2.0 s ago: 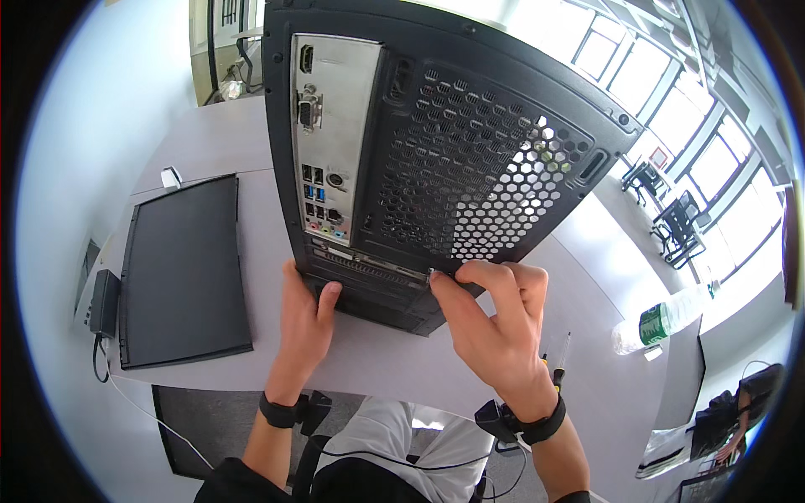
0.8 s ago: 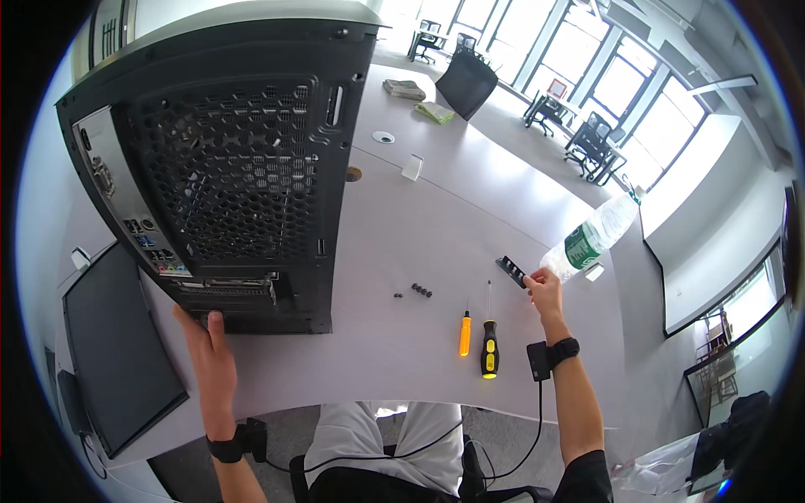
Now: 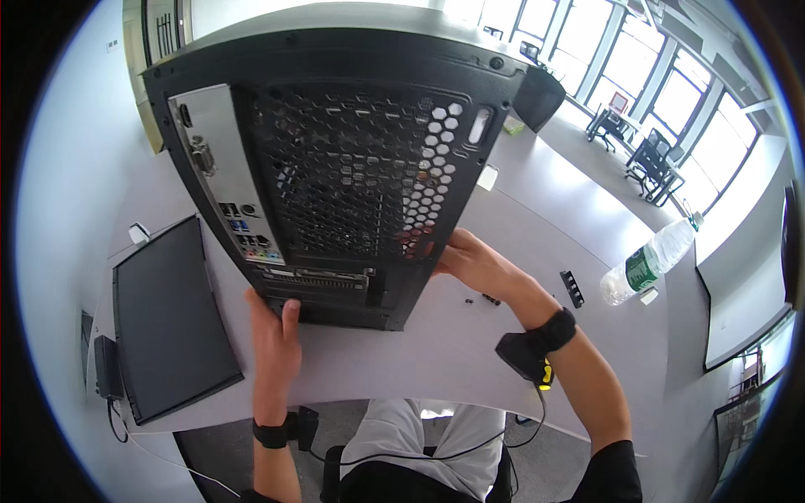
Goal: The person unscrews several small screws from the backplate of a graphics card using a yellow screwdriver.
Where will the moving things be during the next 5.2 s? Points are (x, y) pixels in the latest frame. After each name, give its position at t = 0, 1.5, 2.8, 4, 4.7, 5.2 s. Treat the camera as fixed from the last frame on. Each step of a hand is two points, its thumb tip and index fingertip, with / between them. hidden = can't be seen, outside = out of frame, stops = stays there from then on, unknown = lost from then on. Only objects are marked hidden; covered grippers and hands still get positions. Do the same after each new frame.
black graphics card: (317, 278) (540, 278) (523, 449) (487, 387) (479, 377) (545, 379)
small yellow screwdriver: (527, 340) (527, 340) (527, 340) (527, 340) (540, 341) (617, 358)
black and yellow screwdriver: (545, 375) (545, 375) (545, 375) (564, 343) (589, 330) (589, 330)
small silver screw: hidden hidden hidden (485, 361) (475, 353) (537, 362)
small silver screw: hidden hidden hidden (510, 374) (500, 363) (555, 370)
left hand: (288, 297)/(259, 279) (275, 294)/(253, 270) (494, 426)/(483, 394) (445, 364)/(435, 351) (439, 361)/(427, 347) (514, 374)/(492, 362)
right hand: (416, 239)/(398, 247) (559, 295)/(542, 270) (549, 450)/(516, 409) (580, 376)/(585, 346) (538, 366)/(533, 352) (618, 371)/(619, 357)

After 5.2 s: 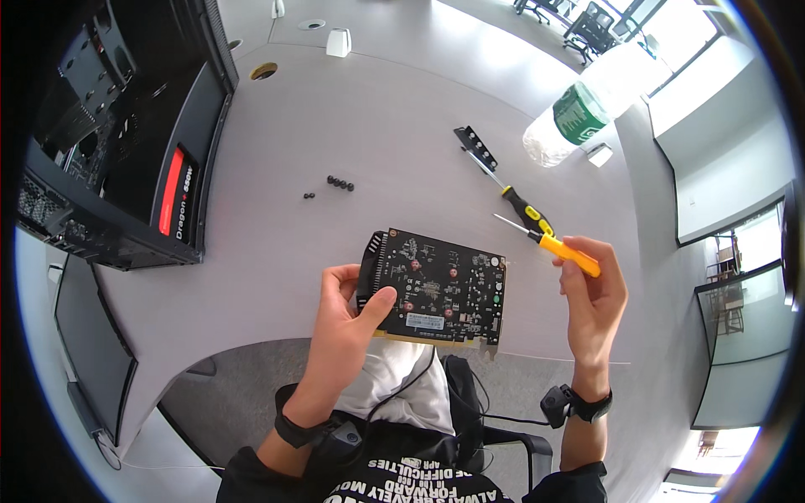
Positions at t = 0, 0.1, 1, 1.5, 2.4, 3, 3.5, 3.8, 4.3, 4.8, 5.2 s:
black graphics card: (435, 289) (446, 287) (447, 290) (449, 289) (452, 290) (451, 289) (450, 288) (450, 287) (451, 287) (454, 287) (446, 287)
small yellow screwdriver: (556, 248) (561, 266) (511, 272) (483, 256) (475, 259) (464, 250) (456, 249) (471, 251) (460, 257) (457, 254) (444, 256)
left hand: (389, 286)/(367, 269) (406, 286)/(380, 269) (412, 291)/(372, 280) (418, 288)/(411, 256) (414, 285)/(426, 269) (412, 285)/(424, 267) (413, 284)/(420, 264) (412, 283)/(424, 264) (409, 283)/(427, 263) (416, 284)/(430, 263) (415, 287)/(424, 263)
right hand: (563, 266)/(562, 245) (569, 279)/(572, 259) (509, 268)/(533, 267) (476, 256)/(507, 255) (477, 257)/(499, 256) (466, 249)/(505, 253) (456, 238)/(505, 252) (479, 234)/(527, 259) (466, 243)/(520, 267) (465, 260)/(500, 252) (445, 261)/(486, 256)

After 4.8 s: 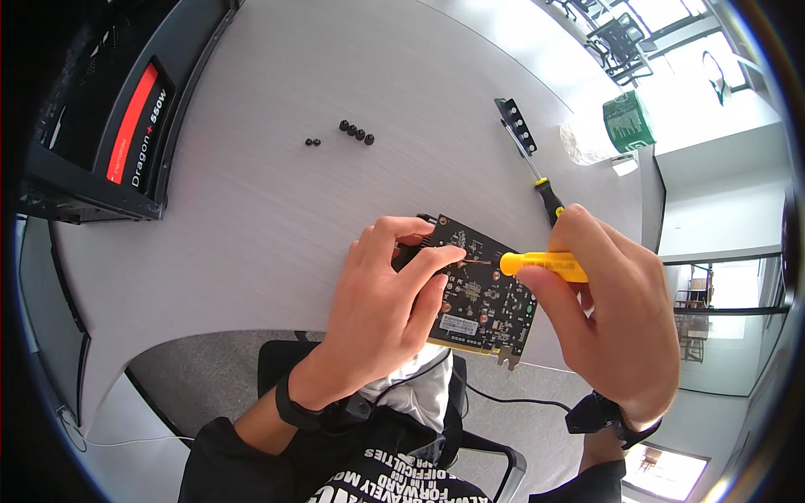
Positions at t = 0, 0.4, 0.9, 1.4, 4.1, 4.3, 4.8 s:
right hand: (516, 266)/(560, 266) (498, 267)/(545, 268) (522, 278)/(551, 262) (530, 265)/(560, 245) (528, 257)/(545, 236) (524, 274)/(535, 240) (526, 272)/(527, 254)

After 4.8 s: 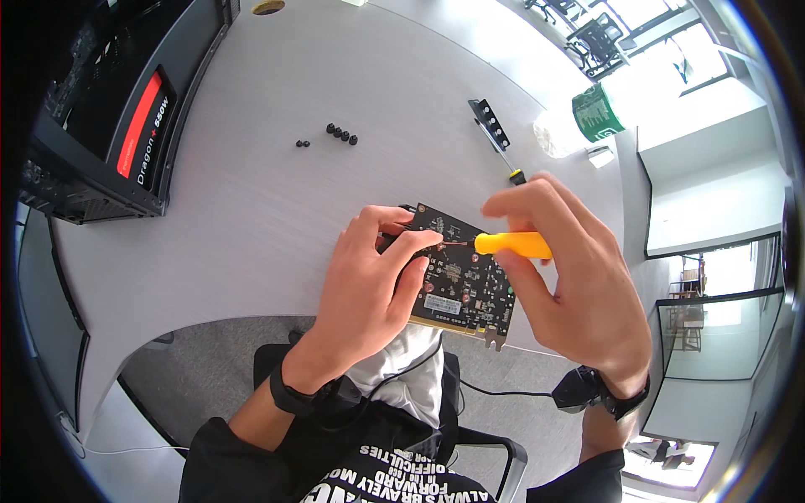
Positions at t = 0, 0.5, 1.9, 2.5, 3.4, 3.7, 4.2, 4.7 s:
black graphics card: (454, 269) (456, 271) (452, 278) (450, 286) (445, 272) stops
small yellow screwdriver: (497, 244) (499, 243) (515, 258) (518, 259) (550, 289) (550, 289) (545, 292) (544, 294)
small silver screw: (441, 245) (440, 246) (445, 235) (441, 242) (428, 257) (424, 258) (346, 220) (344, 220)
left hand: (419, 263)/(433, 240) (419, 263)/(432, 240) (406, 272)/(430, 247) (401, 280)/(424, 253) (416, 260)/(426, 245) (411, 253)/(418, 246) (334, 218)/(347, 202) (337, 221)/(342, 211)
right hand: (501, 245)/(500, 227) (501, 243)/(500, 212) (504, 282)/(524, 246) (517, 286)/(524, 250) (567, 286)/(562, 289) (572, 285)/(561, 286) (570, 288)/(557, 290) (569, 290)/(555, 292)

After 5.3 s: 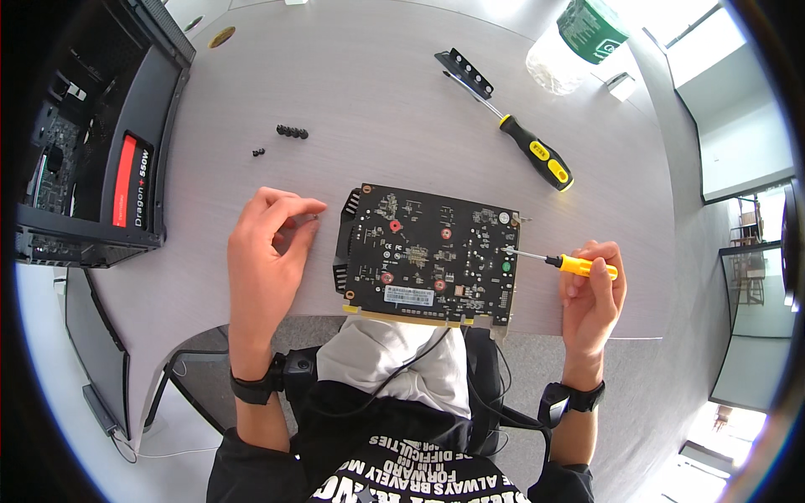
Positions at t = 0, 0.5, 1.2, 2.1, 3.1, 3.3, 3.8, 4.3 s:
small yellow screwdriver: (567, 264) (568, 270) (535, 244) (513, 243) (505, 222) (491, 242) (504, 227) (503, 215)
left hand: (311, 222)/(314, 209) (305, 224)/(311, 207) (356, 302)/(365, 271) (352, 303)/(366, 278) (357, 298)/(365, 277) stops
right hand: (598, 256)/(583, 260) (600, 263)/(583, 264) (566, 238)/(560, 225) (501, 240)/(526, 228) (476, 219)/(514, 221) (470, 239)/(504, 229) (481, 194)/(515, 192) (497, 185)/(522, 166)

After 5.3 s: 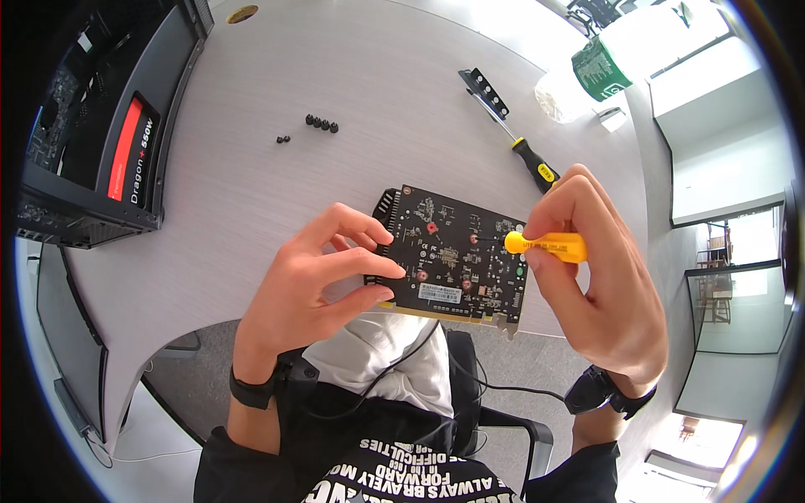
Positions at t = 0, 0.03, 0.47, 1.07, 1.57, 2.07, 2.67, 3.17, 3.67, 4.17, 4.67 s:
right hand: (529, 238)/(549, 232) (524, 243)/(545, 237) (521, 231)/(578, 248) (545, 207)/(560, 216) (548, 224)/(555, 216) (542, 203)/(547, 209) (534, 201)/(587, 249) (549, 221)/(564, 221) (525, 246)/(532, 206) (535, 240)/(538, 190) (555, 217)/(567, 228)

